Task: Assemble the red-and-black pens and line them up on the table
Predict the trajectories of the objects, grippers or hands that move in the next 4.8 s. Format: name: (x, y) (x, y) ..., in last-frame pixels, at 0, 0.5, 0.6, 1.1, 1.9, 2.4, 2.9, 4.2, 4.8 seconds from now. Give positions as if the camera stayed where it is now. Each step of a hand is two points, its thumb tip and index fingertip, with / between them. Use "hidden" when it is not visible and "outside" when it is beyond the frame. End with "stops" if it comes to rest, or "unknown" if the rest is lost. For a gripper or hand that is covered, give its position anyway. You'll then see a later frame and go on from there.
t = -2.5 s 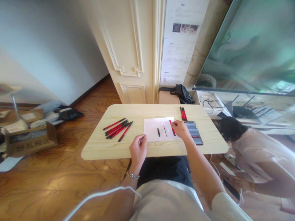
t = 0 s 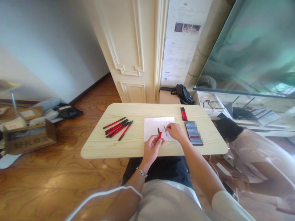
black pen tip section: (159, 131) (159, 131) (159, 131) (159, 131) (159, 131) (159, 131) (159, 131) (159, 130) (167, 118)
thin pen refill: (165, 131) (167, 128) (168, 124) (163, 126) (160, 128) (160, 127) (162, 128) (160, 126) (162, 127)
right hand: (167, 128)/(167, 129) (165, 125)/(165, 127) (167, 121)/(166, 120) (164, 123)/(164, 123) (163, 129)/(162, 128) (164, 129)/(164, 130) (166, 118)/(165, 119) (159, 128)/(160, 129) (170, 114)/(169, 111)

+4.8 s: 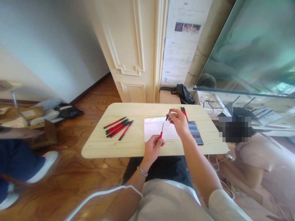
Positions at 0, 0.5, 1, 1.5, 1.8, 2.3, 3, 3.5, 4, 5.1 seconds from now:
black pen tip section: (167, 117) (166, 119) (165, 123) (164, 128) (164, 128) hidden hidden hidden hidden hidden
left hand: (162, 139)/(162, 138) (163, 140)/(162, 138) (163, 140)/(162, 138) (162, 139)/(163, 138) (162, 139)/(163, 138) (166, 139)/(163, 140) (166, 141)/(165, 142) (167, 142)/(165, 143) (168, 143)/(165, 143) (166, 140)/(165, 140)
right hand: (170, 114)/(170, 111) (168, 115)/(168, 112) (166, 121)/(166, 117) (165, 126)/(163, 124) (165, 127)/(163, 126) (165, 128)/(167, 129) (169, 126)/(164, 127) (167, 128)/(166, 131) (166, 128)/(167, 132) (168, 127)/(165, 127)

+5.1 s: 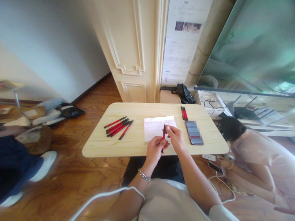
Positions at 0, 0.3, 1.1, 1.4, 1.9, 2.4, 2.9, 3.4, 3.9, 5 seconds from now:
red-and-black pen (red barrel): (164, 136) (157, 133) (176, 128) (176, 128) (176, 127) (168, 127) (167, 130) (167, 131) (167, 131) (175, 128)
left hand: (166, 140)/(164, 139) (158, 133)/(157, 132) (145, 134)/(145, 131) (145, 134)/(146, 132) (149, 137)/(148, 132) (152, 138)/(152, 133) (153, 138)/(153, 136) stops
right hand: (168, 127)/(164, 127) (167, 135)/(166, 135) (186, 119)/(180, 125) (185, 118)/(178, 124) (186, 117)/(179, 122) (175, 119)/(166, 125) (159, 131)/(159, 132) (160, 132)/(160, 133) (160, 132)/(160, 133) (182, 119)/(174, 121)

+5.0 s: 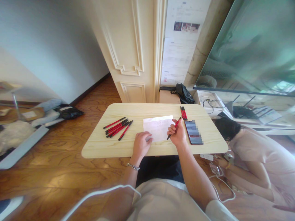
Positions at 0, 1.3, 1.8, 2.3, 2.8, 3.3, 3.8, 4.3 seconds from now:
red-and-black pen (red barrel): (175, 128) (182, 116) (185, 114) stops
red-and-black pen (red barrel): (125, 130) (125, 130) (125, 130) (125, 130) (125, 130) (125, 130) (125, 129) (163, 130)
left hand: (152, 138)/(152, 136) (165, 132)/(163, 128) (158, 136)/(158, 133) (158, 137)/(157, 134) (154, 136)/(153, 133) (124, 134)/(123, 133) (124, 135)/(123, 134) (162, 138)/(164, 139)
right hand: (181, 119)/(174, 121) (183, 120)/(182, 120) unknown

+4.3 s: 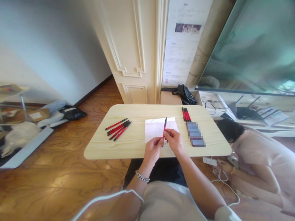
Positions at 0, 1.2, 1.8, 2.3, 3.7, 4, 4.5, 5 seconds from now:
red-and-black pen (red barrel): (164, 132) (163, 137) (163, 137) (161, 140) (163, 149) stops
left hand: (164, 140)/(166, 141) (150, 138)/(150, 138) (150, 139)/(151, 138) (160, 138)/(161, 137) (165, 142)/(165, 144) (165, 142)/(165, 144) (165, 142)/(166, 144) (165, 142)/(166, 142)
right hand: (165, 132)/(164, 131) (175, 133)/(174, 135) (159, 129)/(164, 129) (163, 129)/(161, 131) (166, 131)/(165, 134) stops

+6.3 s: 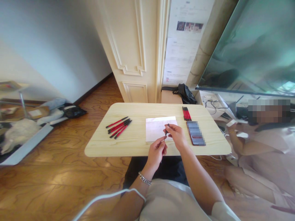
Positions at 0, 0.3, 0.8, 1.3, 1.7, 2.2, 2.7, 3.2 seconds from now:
red-and-black pen (red barrel): (162, 146) (160, 152) (155, 153) (159, 155) (157, 154) (160, 155) (159, 154) (160, 151)
black pen tip section: (167, 130) (168, 124) (158, 129) stops
thin pen refill: hidden (164, 136) (155, 135) (161, 137) (158, 137) (161, 137) (163, 129) (163, 130)
left hand: (165, 141)/(167, 137) (163, 144)/(164, 140) (156, 143)/(158, 140) (161, 144)/(163, 142) (159, 143)/(160, 141) (161, 144)/(164, 141) (160, 144)/(161, 139) (161, 140)/(159, 136)
right hand: (167, 127)/(165, 126) (167, 121)/(167, 120) (156, 130)/(158, 131) (164, 127)/(163, 130) (162, 130)/(163, 133) (162, 136)/(161, 138) (163, 130)/(164, 131) (163, 136)/(161, 141)

